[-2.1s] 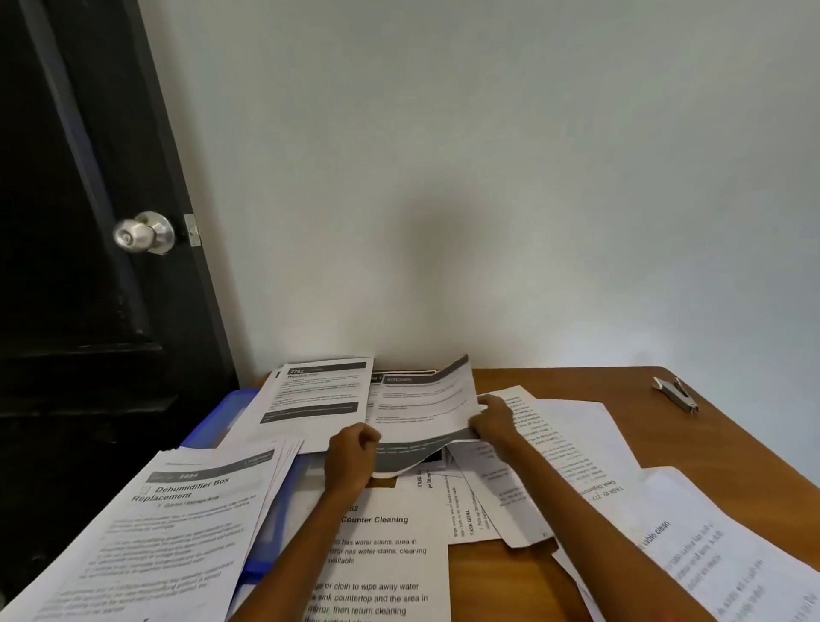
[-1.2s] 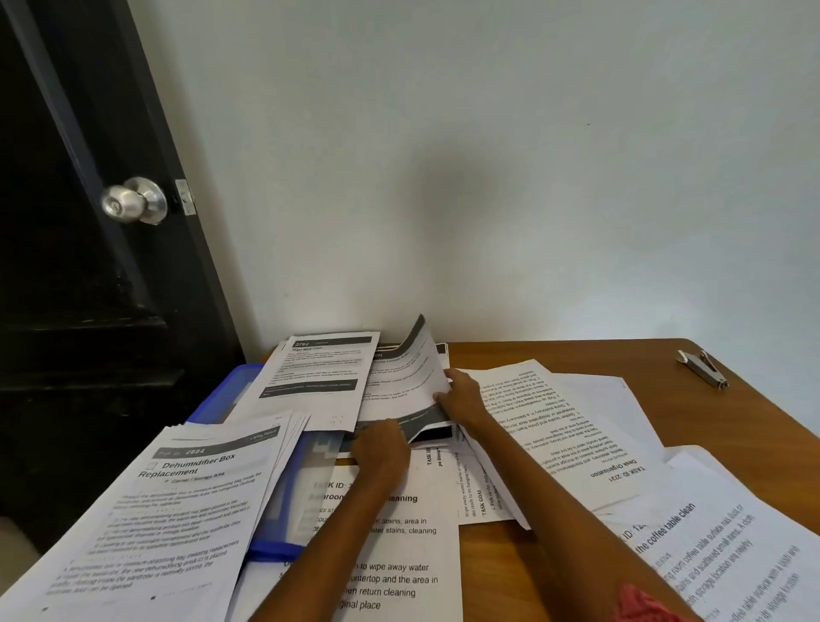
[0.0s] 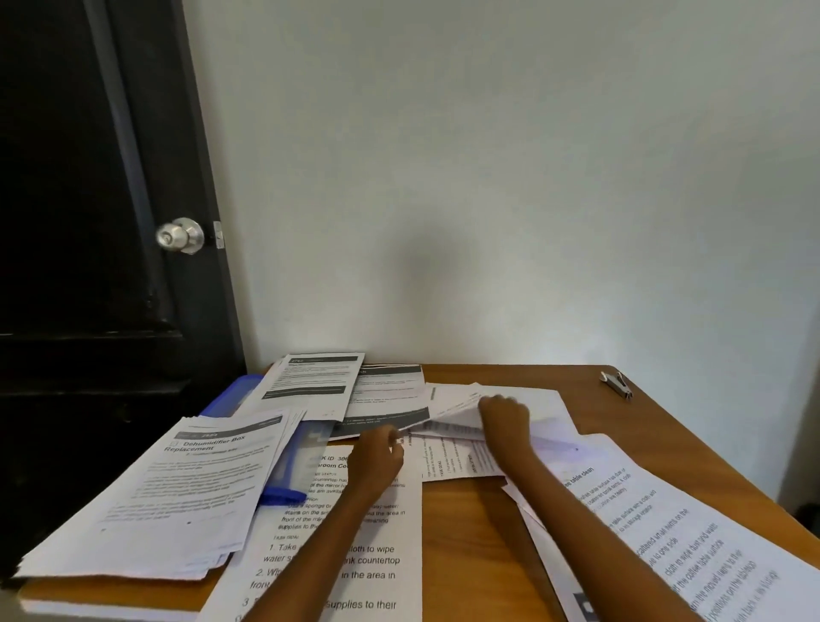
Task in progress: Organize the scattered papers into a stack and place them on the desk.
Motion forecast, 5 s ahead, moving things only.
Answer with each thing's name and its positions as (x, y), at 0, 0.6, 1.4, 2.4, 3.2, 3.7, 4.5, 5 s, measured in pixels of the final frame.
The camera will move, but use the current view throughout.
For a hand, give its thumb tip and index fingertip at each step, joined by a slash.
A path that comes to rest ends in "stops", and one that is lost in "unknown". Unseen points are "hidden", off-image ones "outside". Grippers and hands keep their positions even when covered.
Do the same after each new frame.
densely printed plain text sheet: (484, 426) (525, 425) (429, 553) (340, 581) outside stops
coffee table task sheet: (673, 539) (673, 539) (673, 539) (673, 539) (673, 539) (663, 541) (561, 554) (437, 497)
left hand: (396, 437)/(398, 430) (396, 413)/(392, 418) (381, 490)/(378, 487) (321, 496)/(322, 484) (375, 486)/(371, 477) (446, 492)/(448, 486) (512, 476)/(497, 453) (377, 459)/(372, 440)
right hand: (485, 407)/(483, 404) (548, 347)/(556, 348) (511, 428)/(494, 425) (413, 489)/(430, 419) (478, 484)/(479, 468) (511, 512)/(529, 500) (494, 423)/(489, 431) (495, 451)/(497, 449)

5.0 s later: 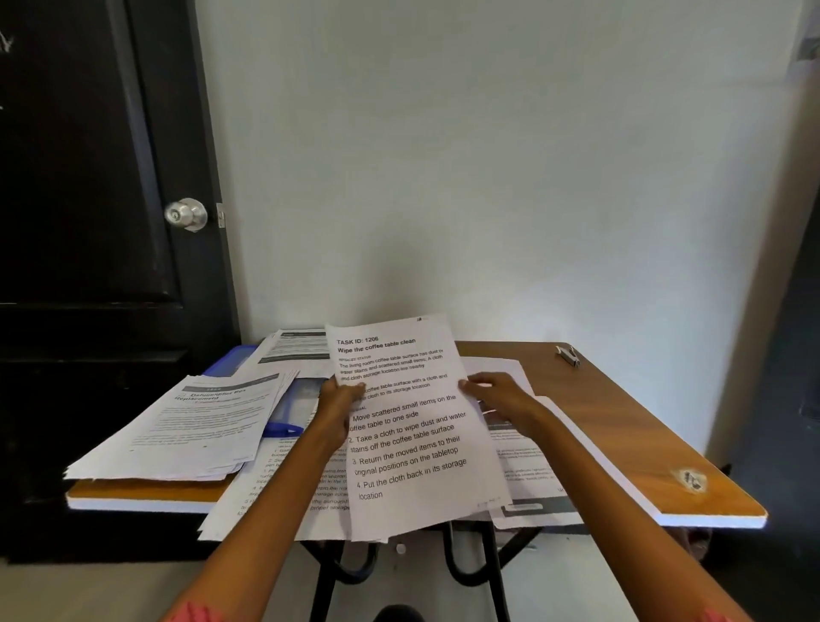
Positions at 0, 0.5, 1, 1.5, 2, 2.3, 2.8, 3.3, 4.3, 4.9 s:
coffee table task sheet: (413, 423) (391, 444) (334, 462) (312, 467) stops
2721 Desk Organization sheet with dark bands: (538, 468) (538, 468) (538, 468) (536, 465) (596, 456) (635, 362) (476, 342) (449, 371) (443, 395) (361, 344)
left hand: (365, 391)/(361, 379) (311, 422)/(316, 403) (321, 440)/(327, 435) (409, 434)/(412, 428) (456, 409)/(460, 399) (524, 364)/(496, 314) (417, 344)/(418, 345) (392, 374)/(396, 371) (359, 412)/(361, 409) (292, 388)/(268, 370)
right hand: (458, 383)/(460, 386) (442, 407)/(439, 398) (374, 428)/(374, 419) (527, 435)/(550, 410) (620, 389)/(622, 378) (563, 335)/(554, 329) (515, 332)/(564, 307) (501, 371)/(496, 372) (486, 400)/(486, 394) (400, 352)/(398, 345)

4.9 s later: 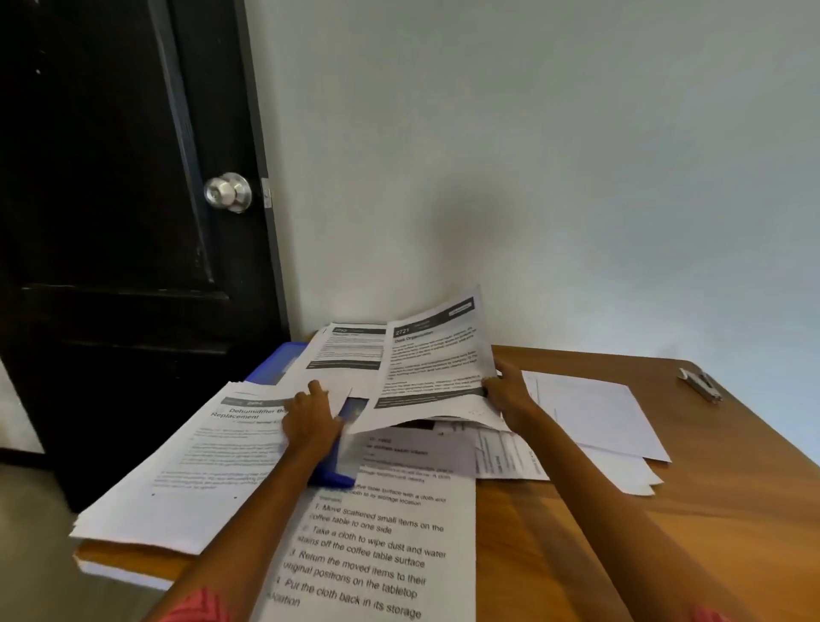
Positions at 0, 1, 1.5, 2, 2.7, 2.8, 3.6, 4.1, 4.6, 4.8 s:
2721 Desk Organization sheet with dark bands: (429, 365) (359, 356) stops
sparsely printed sheet with thin lines: (589, 413) (589, 413) (589, 413) (614, 470) (636, 467) (642, 447) (357, 387) (244, 449) (236, 455) (236, 455)
dining table task sheet: (564, 462) (564, 462) (564, 462) (564, 462) (564, 462) (564, 462) (564, 462) (564, 462) (567, 485) (575, 486)
left hand: (342, 415)/(314, 389) (348, 390)/(324, 387) (426, 385)/(417, 390) (537, 465)/(511, 424) (538, 467)/(509, 423) (538, 464)/(504, 407) (284, 404)/(266, 385) (274, 456)/(247, 443) (392, 410)/(394, 411) (478, 450)/(467, 432)
right hand: (479, 378)/(474, 365) (410, 348)/(418, 339) (515, 394)/(518, 390) (598, 450)/(617, 411) (699, 421)/(697, 419) (722, 396)/(711, 395) (411, 411)/(420, 384) (315, 431)/(338, 410) (528, 432)/(528, 412) (547, 463)/(566, 438)

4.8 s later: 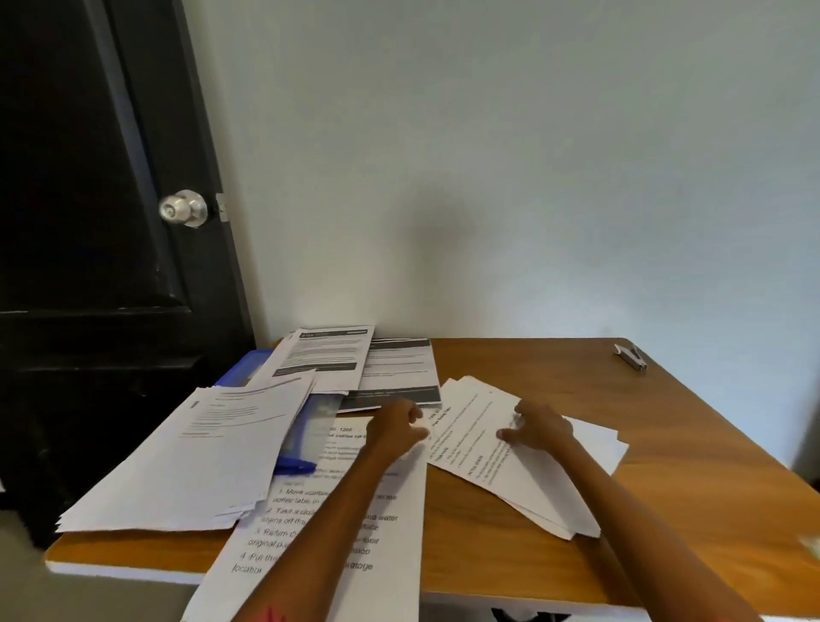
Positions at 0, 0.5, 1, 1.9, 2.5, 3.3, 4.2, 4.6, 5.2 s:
dining table task sheet: (523, 455) (544, 459) (550, 459) (572, 431) (590, 380) (368, 502) (327, 509) (327, 509) hidden
Replace Shoelaces task sheet: (548, 523) (548, 523) (548, 523) (548, 523) (548, 523) (548, 523) (562, 473) (511, 446) (366, 542)
left hand: (430, 428)/(421, 414) (475, 449)/(447, 415) (477, 446)/(442, 410) (478, 447)/(445, 424) (446, 434)/(424, 407) (357, 483)/(347, 469) (474, 465)/(471, 453) (378, 428)/(383, 424) (347, 507)/(332, 487)
right hand: (495, 436)/(513, 413) (526, 433)/(557, 422) (558, 436)/(573, 425) (610, 424)/(607, 420) (650, 402)/(645, 387) (390, 478)/(404, 455) (611, 448)/(609, 442) (573, 418)/(568, 415) (407, 484)/(421, 458)

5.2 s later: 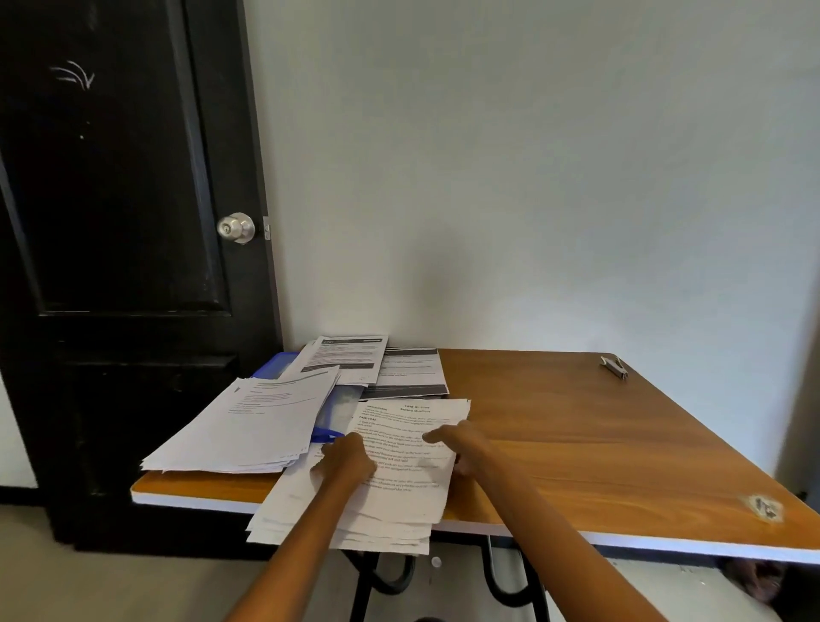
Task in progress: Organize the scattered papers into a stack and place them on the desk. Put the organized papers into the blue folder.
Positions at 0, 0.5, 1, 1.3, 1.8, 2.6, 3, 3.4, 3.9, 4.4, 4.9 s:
Replace Shoelaces task sheet: (395, 459) (397, 453) (398, 457) (494, 426) (549, 293) (526, 364) (530, 362) (628, 454) (667, 483) (682, 490) (682, 490)
stack of plain text papers: (356, 487) (355, 484) (361, 483) (478, 449) (534, 306) (526, 368) (530, 366) (628, 458) (666, 487) (682, 492) (682, 492)
left hand: (370, 465)/(357, 451) (365, 461)/(354, 444) (366, 454)/(353, 447) (404, 428)/(372, 423) (487, 306)/(466, 297) (471, 367)/(465, 358) (483, 381)/(478, 367) (587, 461)/(571, 416) (626, 476)/(605, 455) (415, 401)/(411, 394) (390, 383)/(392, 396)
right hand: (420, 443)/(431, 429) (421, 443)/(460, 422) (415, 462)/(422, 446) (518, 444)/(517, 433) (562, 308)/(586, 290) (578, 375)/(588, 365) (586, 373)/(595, 382) (699, 445)/(711, 429) (719, 468)/(748, 444) (493, 395)/(496, 394) (434, 362)/(433, 371)

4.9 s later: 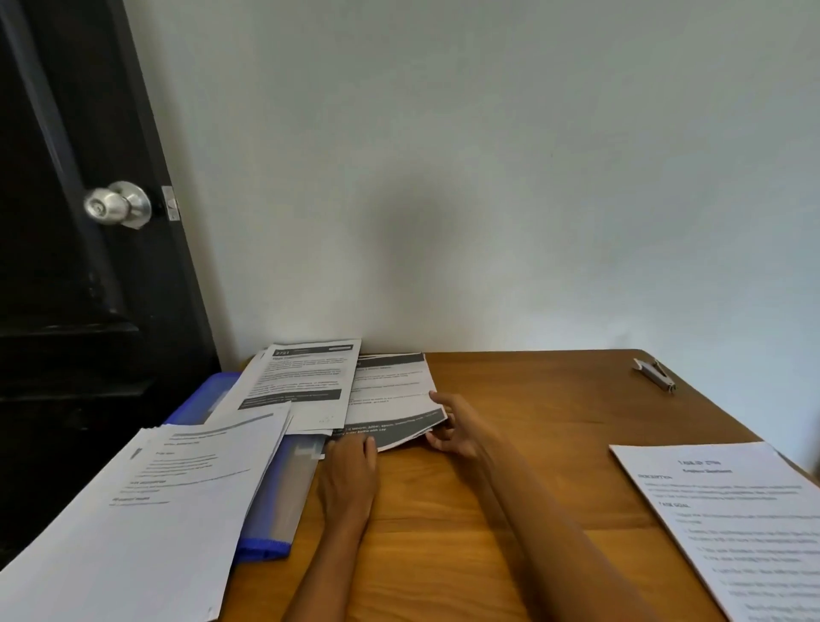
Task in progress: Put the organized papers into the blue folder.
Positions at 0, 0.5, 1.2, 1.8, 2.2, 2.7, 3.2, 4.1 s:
Kitchen papers with dark bands: (389, 400) (407, 397) (431, 390) (473, 391) (487, 375) (500, 389) (515, 411) (524, 398)
left hand: (364, 433)/(367, 451) (360, 428)/(364, 436) (379, 403)/(374, 392) (403, 374)/(385, 363) (405, 353)/(399, 341) (437, 438)/(385, 394) (485, 431)/(450, 393) (462, 417)/(449, 382)
right hand: (425, 397)/(425, 407) (458, 437)/(457, 417) (506, 457)/(507, 439) (540, 379)/(551, 357) (557, 356)/(561, 342) (562, 444)/(575, 414) (563, 431)/(564, 423) (531, 416)/(521, 394)

